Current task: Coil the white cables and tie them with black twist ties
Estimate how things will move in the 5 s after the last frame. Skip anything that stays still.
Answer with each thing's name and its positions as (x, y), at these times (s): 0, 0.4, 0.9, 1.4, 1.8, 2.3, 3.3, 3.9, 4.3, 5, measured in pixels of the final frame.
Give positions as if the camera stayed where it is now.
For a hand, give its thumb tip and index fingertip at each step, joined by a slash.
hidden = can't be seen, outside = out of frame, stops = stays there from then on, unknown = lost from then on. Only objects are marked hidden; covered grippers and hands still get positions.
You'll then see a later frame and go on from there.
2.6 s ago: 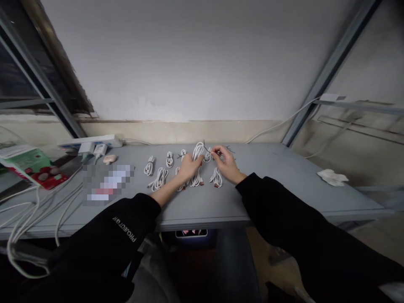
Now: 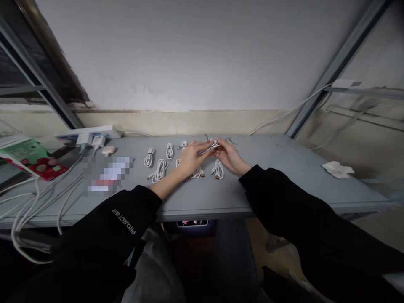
black twist tie: (208, 140) (211, 140) (209, 142) (208, 144) (208, 143) (208, 145) (207, 145) (209, 146) stops
left hand: (212, 150)/(217, 144) (213, 153)/(214, 146) (212, 150)/(211, 145) (214, 150)/(209, 149) (214, 147)/(209, 149) (213, 146)/(208, 151) (204, 142)/(206, 145) (214, 154)/(211, 150) (213, 152)/(215, 157) (211, 149)/(211, 148)
right hand: (216, 139)/(211, 143) (211, 141)/(209, 144) (210, 141)/(209, 145) (210, 142)/(211, 148) (210, 142)/(210, 147) (208, 144)/(213, 149) (209, 143)/(210, 146) stops

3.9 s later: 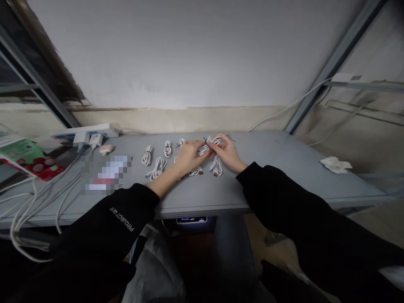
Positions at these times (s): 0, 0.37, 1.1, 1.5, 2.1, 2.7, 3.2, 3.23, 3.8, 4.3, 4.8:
left hand: (212, 151)/(209, 148) (211, 149)/(213, 154) (209, 146)/(209, 145) (206, 143)/(206, 144) (206, 141)/(204, 144) (206, 140)/(208, 144) (206, 144)/(207, 146) (206, 144)/(207, 146) (204, 144)/(203, 149) (208, 146)/(203, 149) (206, 143)/(202, 147)
right hand: (208, 142)/(213, 142) (208, 141)/(212, 145) (209, 141)/(213, 138) (208, 142)/(209, 140) (206, 144)/(204, 141) (210, 144)/(206, 144) (211, 147)/(206, 143) (211, 147)/(206, 143) (210, 148)/(204, 145) stops

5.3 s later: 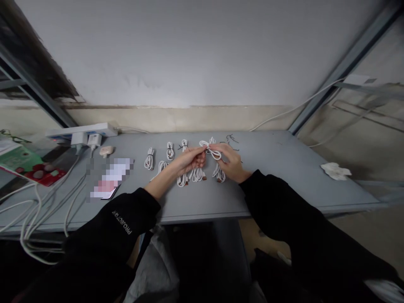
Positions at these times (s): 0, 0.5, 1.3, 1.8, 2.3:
coiled white cable: (210, 150) (216, 152) (214, 155) (220, 157) (211, 137)
black twist tie: (208, 148) (211, 150) (211, 149) (211, 141) (211, 134)
left hand: (209, 146)/(203, 157) (211, 149)/(205, 157) (213, 147)/(206, 156) (207, 155)/(208, 155) (195, 140)/(194, 137)
right hand: (216, 154)/(207, 150) (216, 153)/(213, 147) (214, 148)/(207, 138) (214, 149)/(204, 145) (210, 133)/(208, 137)

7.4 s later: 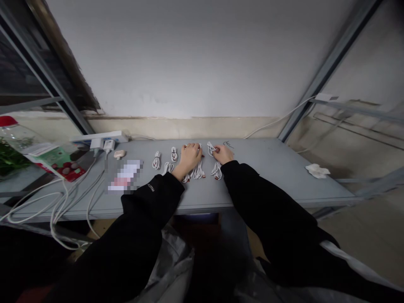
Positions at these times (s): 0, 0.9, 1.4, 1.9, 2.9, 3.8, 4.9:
coiled white cable: (211, 150) (192, 145) (208, 152) (208, 154) (202, 149) (197, 146) (206, 149)
black twist tie: hidden hidden hidden hidden hidden (227, 149) (201, 147)
left hand: (201, 148)/(200, 150) (200, 143)/(201, 146) (211, 158)/(208, 147) (207, 156)/(210, 152) (203, 150)/(202, 152) (198, 144)/(198, 151) (203, 145)/(204, 154)
right hand: (214, 151)/(212, 149) (202, 153)/(198, 154) (205, 150)/(205, 144) (204, 150)/(201, 151) (217, 131)/(216, 140) (227, 150)/(229, 151) (206, 151)/(214, 150)

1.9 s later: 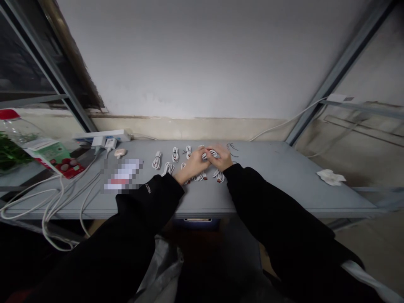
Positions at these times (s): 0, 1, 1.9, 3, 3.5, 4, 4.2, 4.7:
coiled white cable: (210, 155) (204, 150) (199, 146) (208, 149) (210, 148) (213, 148) (210, 151) (208, 152)
black twist tie: hidden hidden (231, 151) (203, 147) (206, 146) (209, 149) (210, 150) (214, 153)
left hand: (209, 158)/(212, 154) (205, 150)/(204, 153) (200, 145)/(200, 152) (205, 145)/(206, 155) (207, 146)/(205, 156) (210, 150)/(210, 149) (212, 153)/(215, 150) (213, 153)/(214, 151)
right hand: (206, 151)/(203, 151) (220, 132)/(219, 141) (230, 152)/(233, 154) (208, 151)/(217, 151) (208, 149)/(216, 154) (216, 146)/(212, 150) (212, 144)/(211, 150) (212, 148)/(211, 152)

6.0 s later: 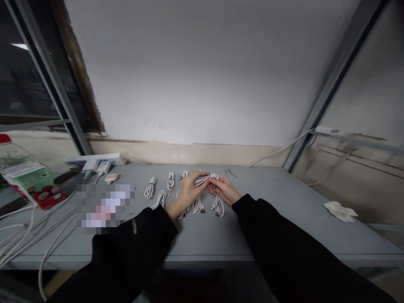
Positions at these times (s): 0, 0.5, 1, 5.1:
coiled white cable: (205, 179) (206, 179) (215, 184) (214, 184)
left hand: (209, 180)/(209, 175) (208, 180)/(209, 176) (210, 186)/(214, 185) unknown
right hand: (208, 176)/(209, 182) (209, 175)/(209, 180) (210, 178)/(215, 181) (164, 221)/(162, 222)

